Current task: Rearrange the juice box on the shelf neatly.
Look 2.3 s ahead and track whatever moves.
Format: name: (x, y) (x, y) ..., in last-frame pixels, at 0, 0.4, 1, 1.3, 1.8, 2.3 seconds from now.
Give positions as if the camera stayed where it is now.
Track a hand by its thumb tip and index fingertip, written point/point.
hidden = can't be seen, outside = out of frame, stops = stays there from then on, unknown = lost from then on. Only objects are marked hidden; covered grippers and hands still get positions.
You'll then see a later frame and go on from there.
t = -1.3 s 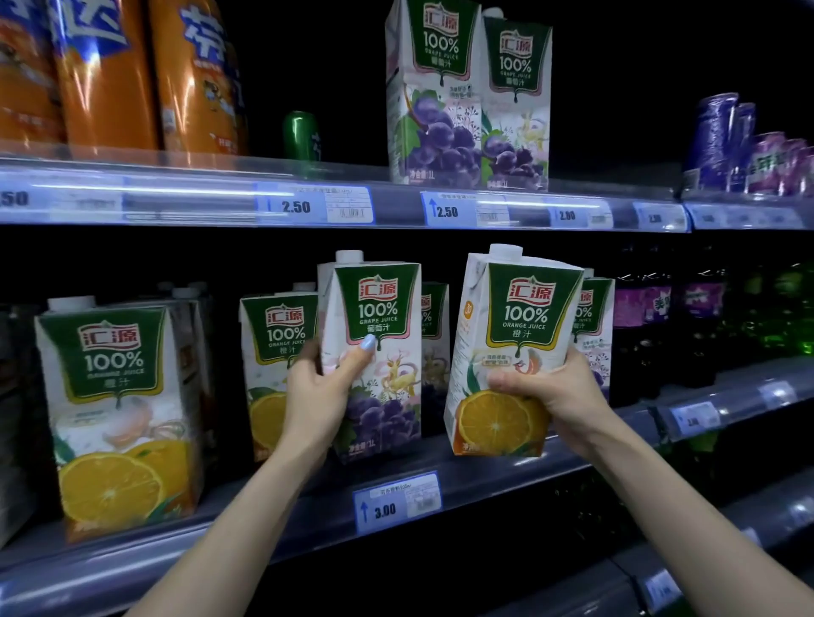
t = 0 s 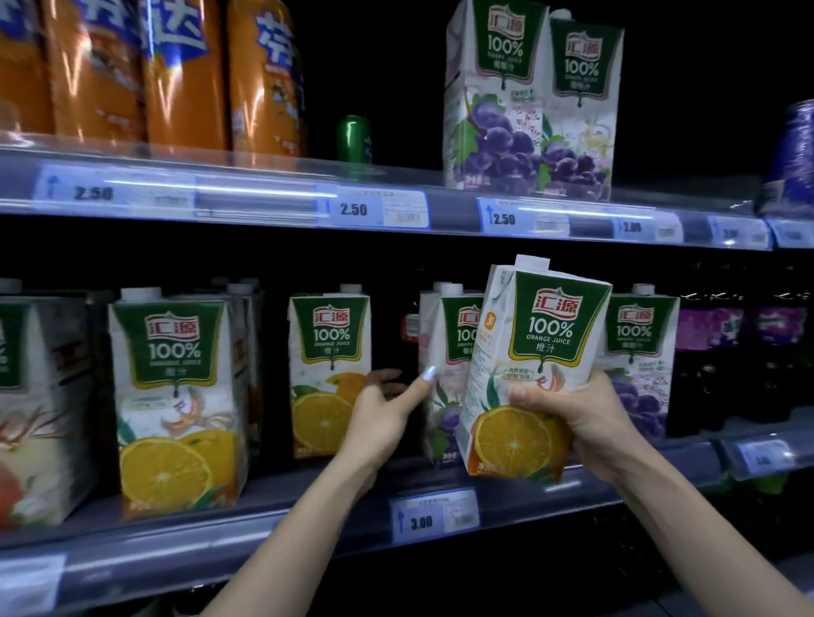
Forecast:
orange juice carton: (532, 373) (378, 368) (332, 390) (327, 391) (326, 392) (319, 398)
left hand: (439, 371)/(415, 373) (288, 416)/(287, 411) (251, 428)/(247, 423) (253, 456)/(257, 440) (278, 550)/(284, 495) (265, 570)/(271, 481)
right hand: (525, 423)/(515, 362) (357, 415)/(382, 351) (311, 416)/(341, 374) (304, 404)/(338, 390) (321, 411)/(347, 390) (299, 465)/(382, 392)

